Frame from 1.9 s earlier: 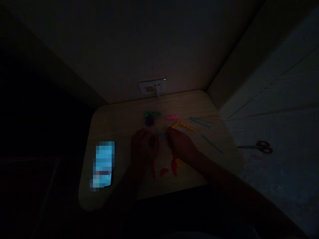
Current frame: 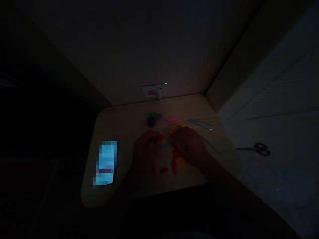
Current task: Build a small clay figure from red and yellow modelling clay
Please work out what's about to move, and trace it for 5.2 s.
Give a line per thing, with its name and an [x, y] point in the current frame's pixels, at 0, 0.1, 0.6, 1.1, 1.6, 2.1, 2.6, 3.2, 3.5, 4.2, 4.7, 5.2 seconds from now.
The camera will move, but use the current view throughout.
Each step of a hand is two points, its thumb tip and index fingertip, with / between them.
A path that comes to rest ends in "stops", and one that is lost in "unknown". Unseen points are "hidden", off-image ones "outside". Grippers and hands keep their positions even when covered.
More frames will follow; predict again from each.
light blue sculpting tool: [166, 144] [173, 143] [173, 143] [173, 143] [173, 143] [173, 143] [173, 143] [173, 143] [173, 143] [173, 143] hidden hidden
short red clay piece: [162, 140] [165, 141] [179, 151] [195, 165] [198, 170] [193, 170] [186, 164] [188, 165] [183, 170] stops
short red clay piece: [164, 170] [164, 170] [164, 170] [164, 170] [164, 170] [164, 170] [164, 170] [164, 170] [164, 170] [164, 170] [161, 148] [165, 145]
left hand: [163, 141]/[162, 138] [165, 143]/[166, 142] [173, 154]/[169, 146] [179, 159]/[178, 154] [189, 160]/[175, 153] [190, 162]/[175, 154] [184, 158]/[172, 150] [182, 160]/[181, 151] [157, 144]/[158, 140] [161, 170]/[160, 168] [162, 150]/[164, 150] [168, 148]/[163, 144]
right hand: [171, 141]/[169, 140] [171, 145]/[168, 141] [181, 149]/[178, 148] [196, 170]/[190, 162] [195, 171]/[196, 170] [190, 171]/[191, 169] [194, 168]/[194, 164] [209, 161]/[208, 163] [215, 151]/[214, 152] [194, 144]/[191, 145] [168, 155]/[164, 149] [164, 146]/[164, 148]

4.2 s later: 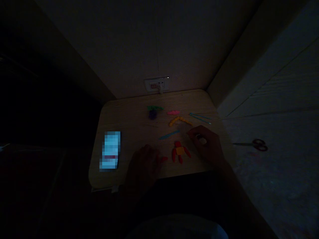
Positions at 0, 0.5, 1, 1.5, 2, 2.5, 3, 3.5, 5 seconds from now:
short red clay piece: [163, 159] [161, 139] [164, 135] [165, 135] [165, 134] [163, 134] [157, 135] [156, 134] [158, 132]
left hand: [160, 158]/[160, 157] [161, 140]/[164, 140] [167, 137]/[163, 133] [167, 137]/[164, 135] [164, 135]/[164, 134] [165, 137]/[165, 134] [158, 135]/[158, 134] [156, 135]/[156, 135] [159, 134]/[158, 134]
right hand: [192, 135]/[189, 136] [167, 143]/[163, 139] [163, 134]/[163, 137] [164, 133]/[163, 138] [165, 135]/[164, 134] [160, 134]/[162, 136] [170, 136]/[167, 135] [173, 134]/[170, 134] [171, 129]/[167, 130]

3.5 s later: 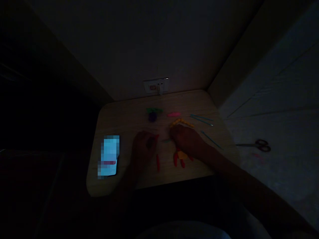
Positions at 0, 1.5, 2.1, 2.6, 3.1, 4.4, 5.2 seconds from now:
light blue sculpting tool: [167, 140] [167, 132] [164, 133] [165, 134] stops

